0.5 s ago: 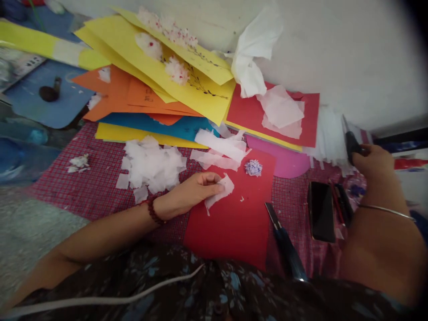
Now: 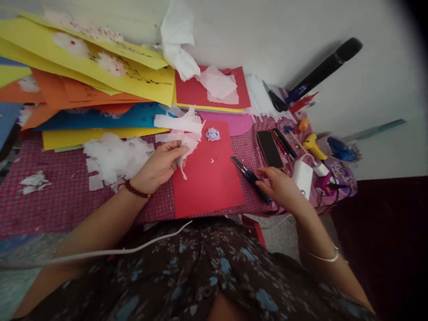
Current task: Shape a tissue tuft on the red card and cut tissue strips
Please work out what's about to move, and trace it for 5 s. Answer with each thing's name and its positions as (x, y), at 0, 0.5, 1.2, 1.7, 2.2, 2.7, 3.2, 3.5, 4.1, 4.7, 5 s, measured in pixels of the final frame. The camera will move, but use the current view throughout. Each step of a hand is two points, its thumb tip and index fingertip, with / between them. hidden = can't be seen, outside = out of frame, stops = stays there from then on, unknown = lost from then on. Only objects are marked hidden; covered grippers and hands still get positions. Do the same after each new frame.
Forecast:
blue and black utility knife: (253, 180) (242, 169) (205, 159) (209, 164) (217, 166) (216, 169) stops
small pale pink tissue piece: (187, 152) (175, 139) (175, 153) (171, 158) (184, 156) (187, 152) (188, 149) (186, 152) (186, 155) (183, 152) (183, 152)
left hand: (191, 149)/(185, 149) (180, 145)/(176, 140) (185, 144)/(178, 149) (182, 148)/(182, 145) (183, 135)/(187, 152) (192, 154)/(195, 130) (186, 155)/(193, 129) (187, 149)/(193, 132) (186, 146)/(191, 136) (185, 149)/(188, 134) (184, 151)/(189, 133)
right hand: (256, 179)/(253, 169) (243, 171)/(232, 160) (213, 160)/(199, 162) (214, 163)/(199, 165) (220, 171)/(207, 169) (217, 173)/(206, 169) (217, 170)/(207, 166) (212, 172)/(205, 170) stops

